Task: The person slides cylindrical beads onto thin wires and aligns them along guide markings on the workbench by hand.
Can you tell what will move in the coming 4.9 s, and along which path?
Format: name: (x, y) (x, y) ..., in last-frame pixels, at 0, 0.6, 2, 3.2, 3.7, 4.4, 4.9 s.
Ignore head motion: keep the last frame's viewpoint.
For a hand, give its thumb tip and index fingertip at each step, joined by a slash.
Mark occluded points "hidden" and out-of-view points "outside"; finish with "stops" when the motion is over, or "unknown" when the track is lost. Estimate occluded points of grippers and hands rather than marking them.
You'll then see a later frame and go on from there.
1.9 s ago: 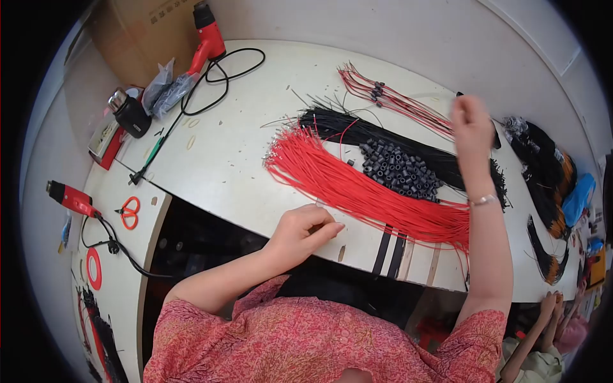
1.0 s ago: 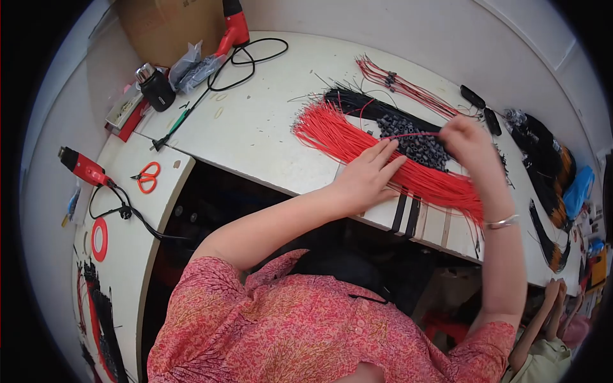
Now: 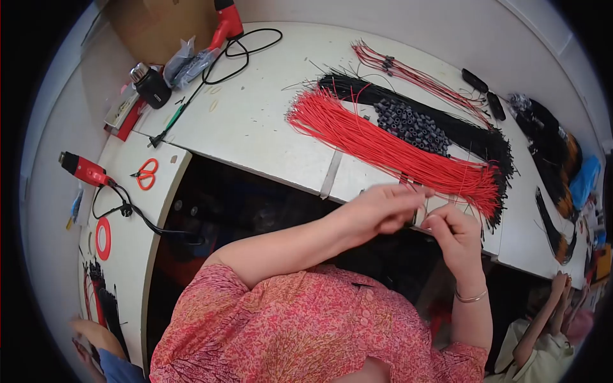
red and black wire pair: (439, 203) (449, 213) (440, 215) (439, 222) (429, 206) (409, 192) (411, 192)
dark cylindrical bead: hidden hidden hidden (370, 176) (366, 173) (346, 169) (346, 168)
left hand: (414, 198)/(422, 205) (388, 181)/(396, 183) (375, 181)/(385, 187) (364, 172)/(375, 170) (338, 195)/(340, 172) (343, 205)/(342, 173) (340, 205)/(340, 169)
right hand: (441, 219)/(437, 223) (409, 195)/(411, 184) (389, 195)/(389, 192) (392, 202)/(395, 202) (372, 182)/(376, 181) (355, 174)/(359, 173) (360, 176)/(361, 163)

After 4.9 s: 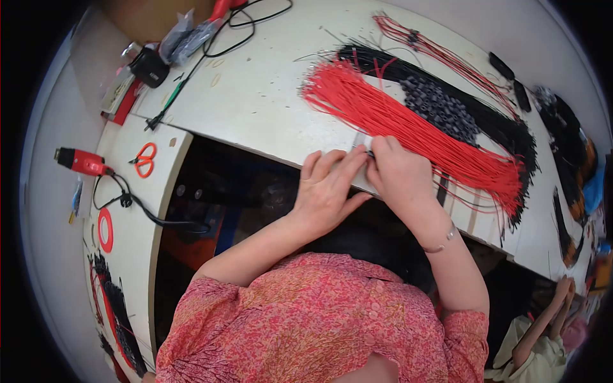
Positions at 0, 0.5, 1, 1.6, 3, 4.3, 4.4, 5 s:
red and black wire pair: (441, 187) (437, 182) (435, 183) (465, 166) (409, 165) (411, 201) stops
dark cylindrical bead: (370, 153) (443, 185) (443, 188) (461, 162) (404, 123) (417, 181) stops
left hand: (361, 194)/(364, 155) (363, 192)/(367, 158) (364, 191)/(367, 161) (448, 168)/(456, 152) (403, 139)/(404, 132) (406, 189)/(413, 179) stops
right hand: (385, 163)/(388, 149) (450, 194)/(449, 187) (451, 194)/(449, 186) (464, 174)/(464, 166) (412, 210)/(404, 195) (426, 199)/(412, 215) (428, 199)/(414, 215) (425, 194)/(413, 202)

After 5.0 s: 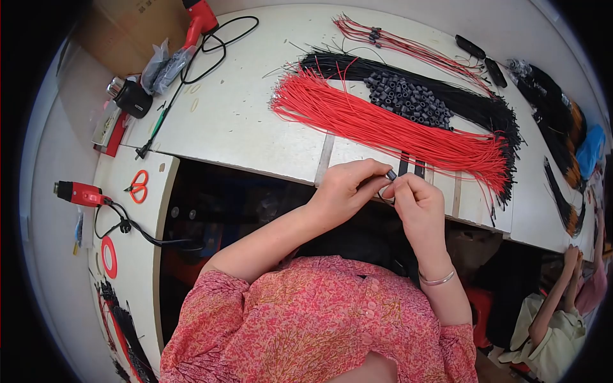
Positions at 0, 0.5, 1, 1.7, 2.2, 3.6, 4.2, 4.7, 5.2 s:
red and black wire pair: (380, 194) (378, 190) (389, 193) (399, 211) (420, 205) (373, 208) (411, 40) (412, 46) (412, 46)
dark cylindrical bead: (391, 175) (387, 168) (392, 176) (398, 187) hidden hidden (376, 31) hidden hidden
left hand: (380, 183)/(386, 171) (377, 176)/(388, 165) (385, 189)/(397, 176) (390, 205)/(402, 200) (407, 230)/(413, 224) (358, 159)/(347, 185) (355, 17)/(350, 27) (353, 45)/(354, 50) (350, 135)/(354, 139)
right hand: (395, 183)/(385, 192) (401, 179)/(396, 185) (395, 193)/(390, 192) (402, 185)/(395, 174) (419, 168)/(416, 167) (384, 218)/(376, 217) (469, 68)/(472, 67) (492, 119)/(486, 117) (512, 192)/(511, 190)

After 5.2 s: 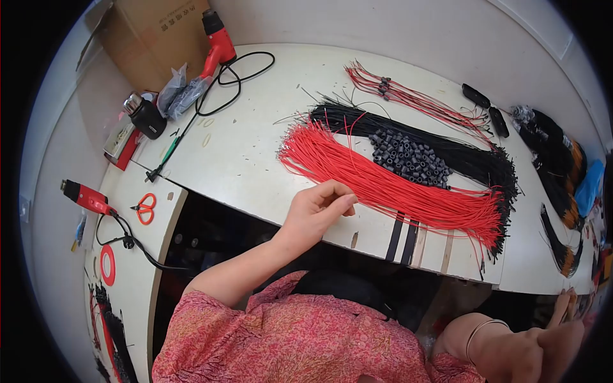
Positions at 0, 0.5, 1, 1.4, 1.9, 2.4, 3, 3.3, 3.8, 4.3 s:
red and black wire pair: hidden hidden (392, 131) (471, 98) (375, 188) (378, 186) (380, 186) (379, 186) (391, 179) (404, 197)
left hand: (349, 199)/(353, 201) (360, 220)/(359, 218) (364, 223)/(362, 220) (360, 222)/(361, 220) (363, 357)/(373, 358) outside outside outside (424, 366)/(427, 357) (387, 191)/(388, 173)
right hand: (488, 268)/(486, 268) (399, 128)/(401, 127) (402, 128)/(405, 128) (463, 110)/(463, 112) (379, 188)/(381, 187) (382, 191)/(387, 187) (383, 190)/(387, 189) (386, 187)/(389, 186) (396, 180)/(399, 179) (415, 205)/(413, 208)

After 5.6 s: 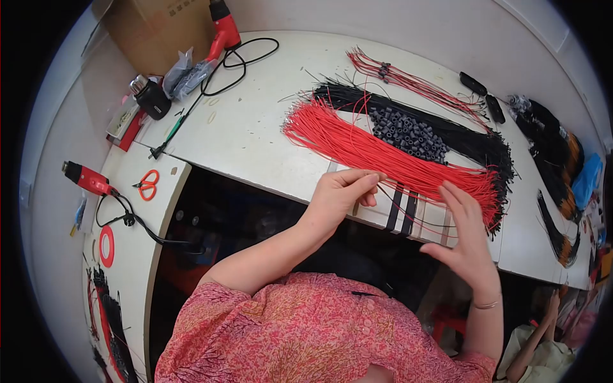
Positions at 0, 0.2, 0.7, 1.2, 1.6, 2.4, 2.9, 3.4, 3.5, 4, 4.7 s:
red and black wire pair: (414, 213) (444, 224) (440, 222) (442, 224) (444, 226) (446, 221) (434, 227) (431, 229) stops
dark cylindrical bead: hidden hidden hidden hidden hidden (377, 116) (358, 182) (359, 191) (360, 191) (373, 211) (372, 210)
left hand: (375, 181)/(384, 181) (382, 191)/(392, 188) (379, 187)/(385, 188) (381, 189)/(383, 196) (382, 191)/(383, 197) (373, 115)/(369, 113) (351, 171)/(359, 174) (355, 181)/(363, 184) (356, 183)/(364, 184) (369, 195)/(375, 191) (365, 203)/(372, 205)
right hand: (432, 227)/(440, 193) (390, 206)/(391, 194) (390, 200)/(389, 201) (392, 205)/(394, 202) (397, 202)/(396, 199) (404, 198)/(405, 195) (388, 211)/(388, 209) (382, 213)/(383, 210) (382, 212)/(384, 210) (381, 215)/(384, 213) (378, 219)/(379, 217)

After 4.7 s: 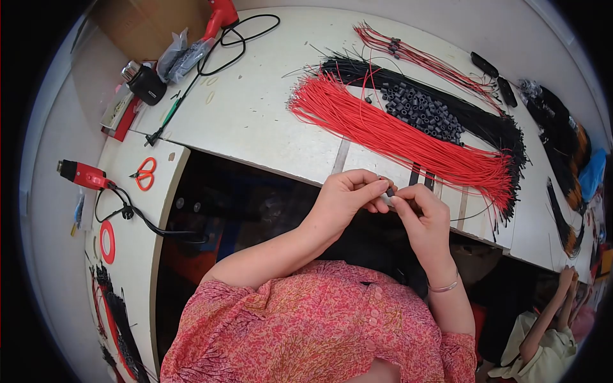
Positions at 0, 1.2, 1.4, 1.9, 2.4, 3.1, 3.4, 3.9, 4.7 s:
red and black wire pair: (451, 217) (424, 184) (422, 180) (424, 185) (421, 185) (447, 174) (451, 152) (374, 99) (398, 181)
dark cylindrical bead: (390, 192) (353, 160) (353, 159) (429, 188) (426, 187) (443, 170) (452, 147) (297, 14) (387, 142)
left hand: (383, 185)/(390, 188) (343, 203)/(345, 166) (346, 202)/(348, 164) (346, 200)/(349, 164) (345, 200)/(349, 165) (430, 169)/(441, 156) (449, 158)/(451, 155) (302, 19)/(318, 19) (385, 151)/(386, 145)
right hand: (396, 203)/(397, 201) (361, 167)/(366, 159) (373, 168)/(373, 154) (437, 194)/(435, 187) (434, 194)/(433, 186) (447, 176)/(445, 170) (449, 155)/(457, 139) (448, 221)/(451, 198) (419, 231)/(410, 214)

